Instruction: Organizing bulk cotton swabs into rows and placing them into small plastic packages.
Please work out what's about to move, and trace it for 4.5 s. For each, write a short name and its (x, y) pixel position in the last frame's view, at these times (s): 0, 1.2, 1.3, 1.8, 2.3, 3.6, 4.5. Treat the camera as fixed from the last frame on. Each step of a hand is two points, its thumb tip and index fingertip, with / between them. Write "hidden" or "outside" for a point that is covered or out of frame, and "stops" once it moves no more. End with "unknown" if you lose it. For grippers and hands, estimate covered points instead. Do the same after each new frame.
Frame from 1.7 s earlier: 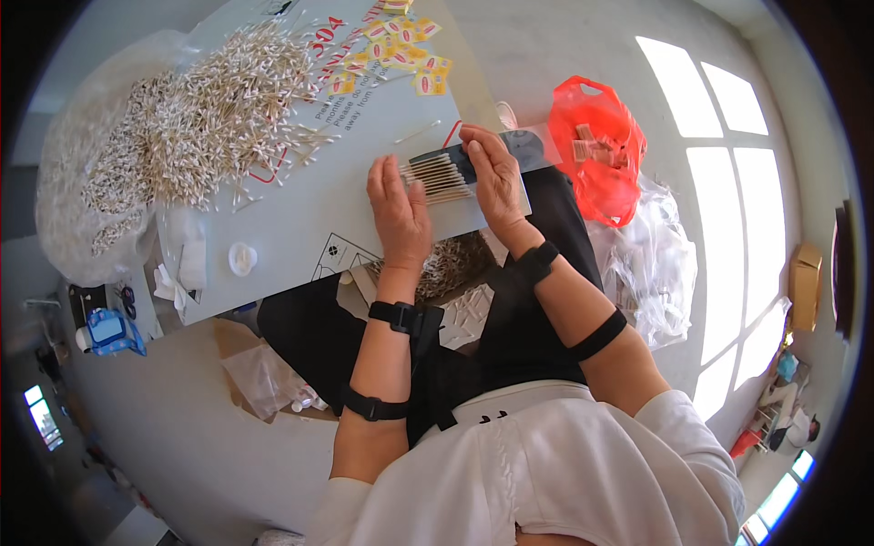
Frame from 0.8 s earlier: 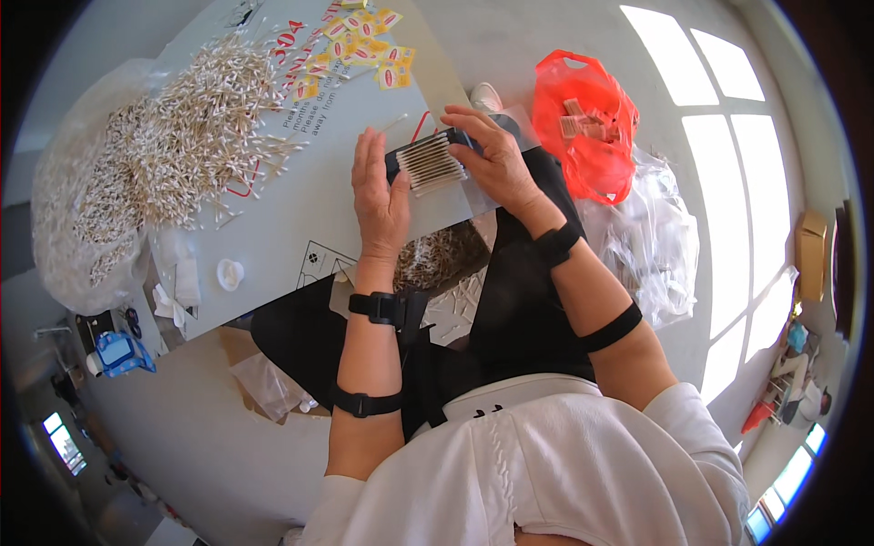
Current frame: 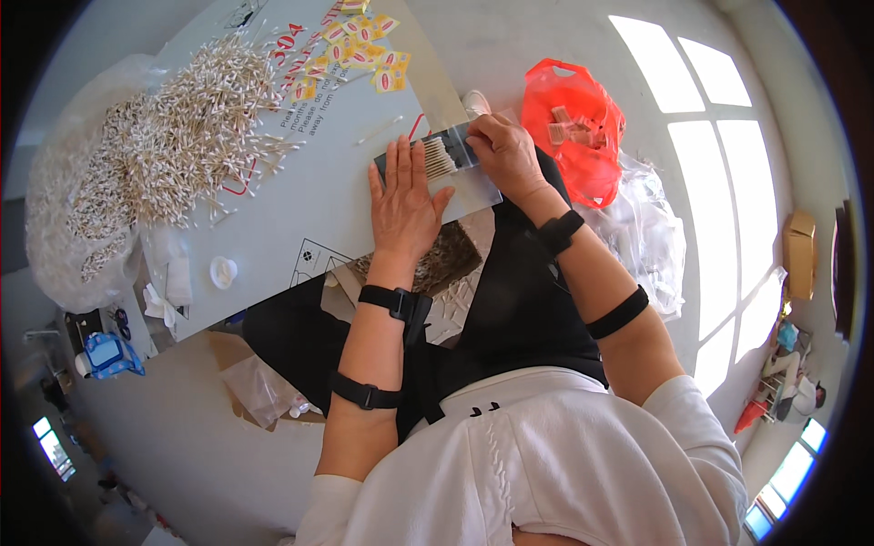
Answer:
row of cotton swabs: (432, 160) (439, 153) (441, 154) (446, 153) (452, 152) hidden (460, 148)
dark flat card strip: (449, 149) (448, 150) (449, 150) (447, 150) (390, 168) (393, 171) (440, 156)
left hand: (446, 188)/(415, 141) (453, 183)/(421, 137) (456, 179)/(425, 134) (462, 183)/(430, 135) (470, 179)/(441, 134) (482, 170)/(452, 126) (438, 140)/(411, 114)

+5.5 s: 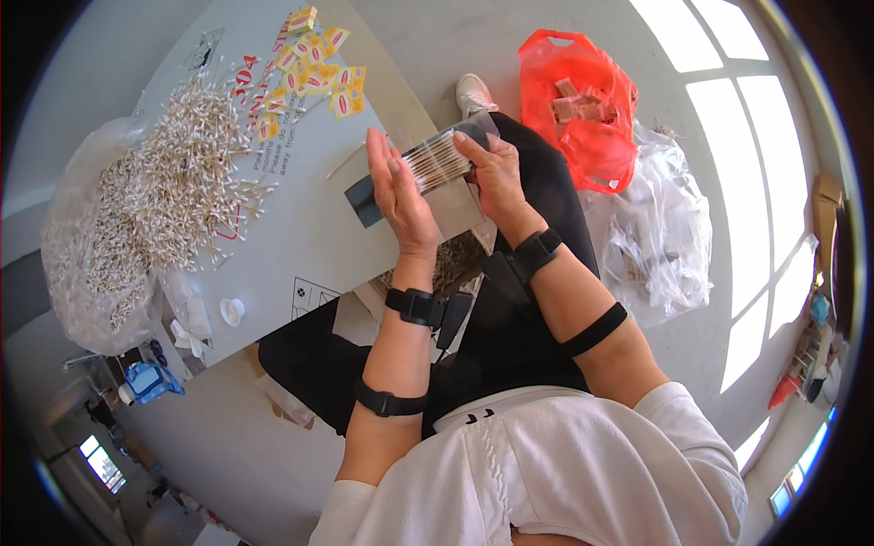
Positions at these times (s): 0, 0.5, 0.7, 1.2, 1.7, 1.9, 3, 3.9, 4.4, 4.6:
yellow paper label: hidden hidden hidden hidden (344, 109) (344, 109) (348, 109) (408, 183) (432, 171) (434, 165)
left hand: (391, 158)/(371, 131) (466, 198)/(414, 153) (473, 201)/(414, 153) (466, 197)/(406, 152) (332, 141)/(319, 126) (345, 119)/(334, 102) (347, 119)/(340, 98) (397, 173)/(391, 188) (411, 167)/(407, 180) (419, 164)/(411, 173)
right hand: (454, 134)/(454, 142) (458, 136)/(457, 145) (460, 134)/(455, 146) (461, 126)/(453, 138) (475, 130)/(462, 140) (475, 131)/(463, 143) (464, 138)/(459, 146) (456, 138)/(453, 142) stops

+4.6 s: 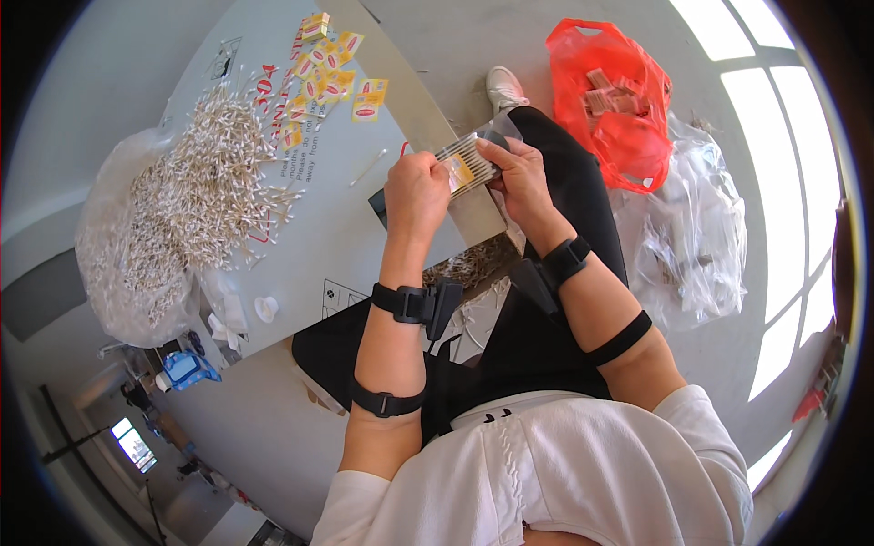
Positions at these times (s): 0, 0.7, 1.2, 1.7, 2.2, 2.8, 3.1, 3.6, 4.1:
small clear plastic package: (481, 149) (477, 153) (477, 154) (477, 154) (480, 152) (485, 154) (506, 148) stops
dark flat card strip: (451, 171) (442, 173) (442, 173) (439, 176) (441, 173) (419, 190) stops
left hand: (443, 168)/(436, 177) (469, 213)/(435, 174) (470, 208)/(420, 169) unknown
right hand: (480, 142)/(477, 148) (479, 141)/(477, 149) (481, 139)/(478, 147) (480, 142)/(475, 146) (484, 142)/(481, 149) (512, 125)/(529, 106) (418, 166)/(404, 147) (388, 221)/(383, 219) (384, 221)/(380, 217)

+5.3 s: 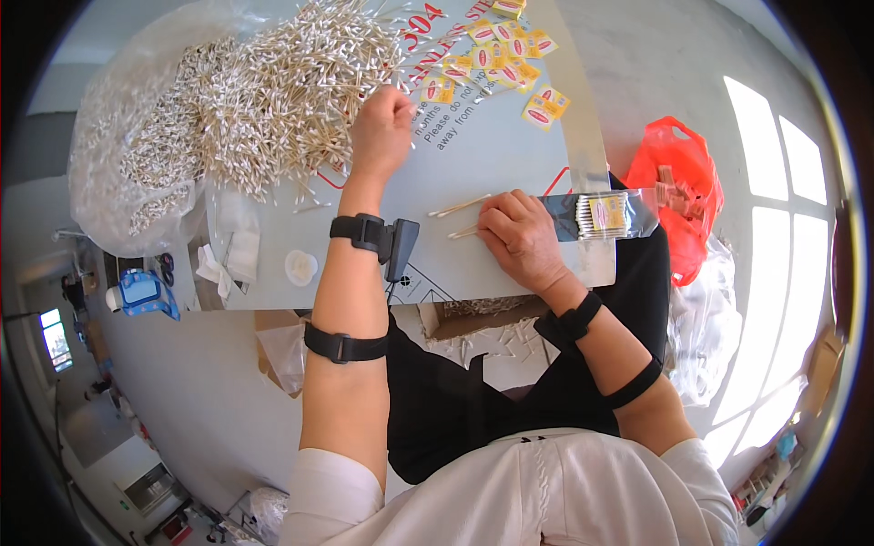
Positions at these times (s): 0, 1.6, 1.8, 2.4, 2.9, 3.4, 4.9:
small bunch of cotton swabs: hidden (464, 218) (465, 217) (466, 214) (462, 216) (466, 213) (473, 197)
left hand: (417, 112)/(409, 110) (397, 141)/(398, 128) (437, 144)/(435, 136) (445, 166)/(444, 164) (427, 216)/(422, 216) (450, 202)/(437, 172) (485, 225)/(445, 175)
right hand: (487, 231)/(491, 226) (492, 230)/(494, 225) (490, 232)/(494, 227) (488, 233)/(495, 228) (487, 235)/(494, 229) (489, 234)/(497, 229) (513, 222)/(515, 221)

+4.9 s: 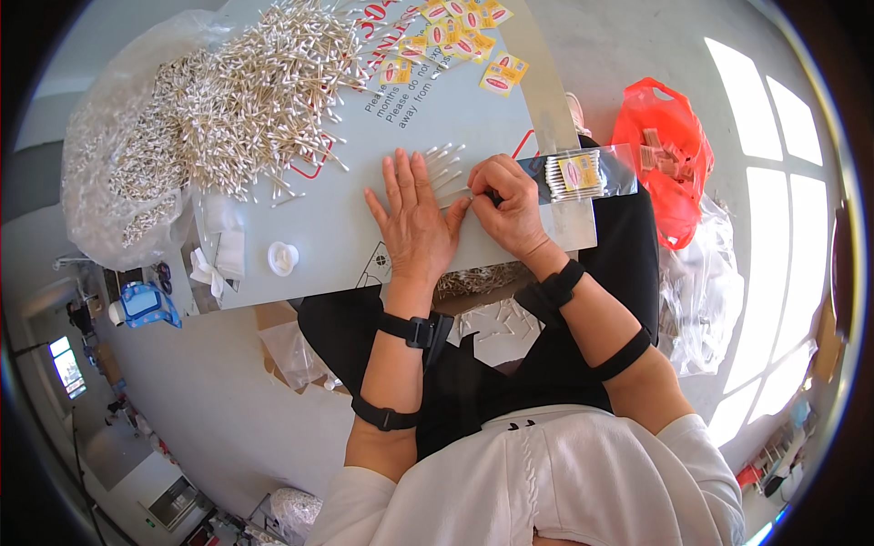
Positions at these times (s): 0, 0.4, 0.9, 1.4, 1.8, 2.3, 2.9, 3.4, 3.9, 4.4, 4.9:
left hand: (459, 199)/(412, 154) (458, 192)/(409, 148) (455, 190)/(409, 147) (460, 207)/(427, 164) (459, 204)/(425, 164) (459, 207)/(433, 170) (451, 189)/(422, 151) (459, 201)/(426, 160) (456, 195)/(422, 154) (447, 184)/(414, 147) (457, 196)/(422, 157)

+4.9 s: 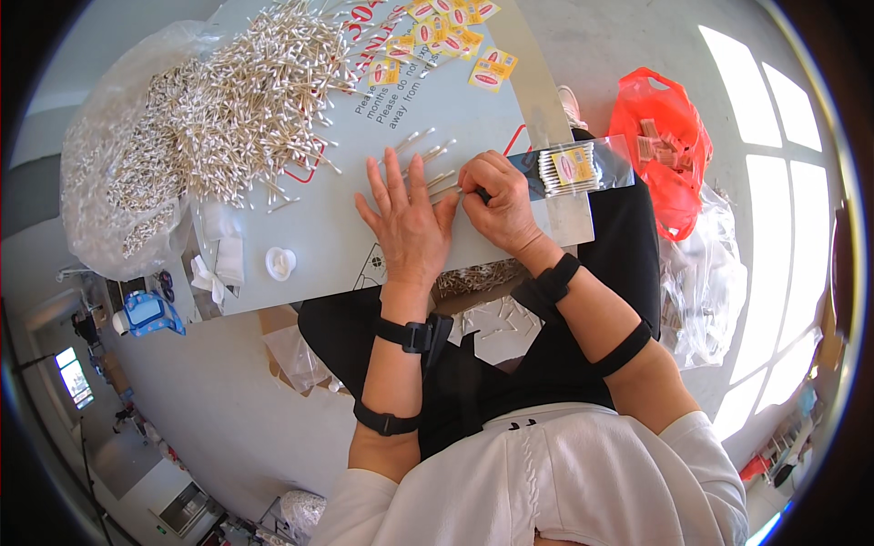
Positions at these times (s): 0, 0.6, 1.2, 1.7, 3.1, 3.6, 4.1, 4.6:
small bunch of cotton swabs: (436, 173) (429, 177) (451, 167) (431, 160) (456, 184) (462, 183) hidden hidden
left hand: (451, 194)/(415, 157) (429, 181)/(387, 147) (468, 214)/(429, 164) (422, 181)/(371, 148) (469, 199)/(426, 153) (427, 181)/(402, 145) unknown
right hand: (475, 193)/(476, 189) (487, 174)/(480, 159) (491, 160)/(481, 143) (492, 158)/(482, 138) (522, 153)/(504, 130) (513, 148)/(496, 126) (529, 187)/(517, 189) (501, 208)/(506, 208)

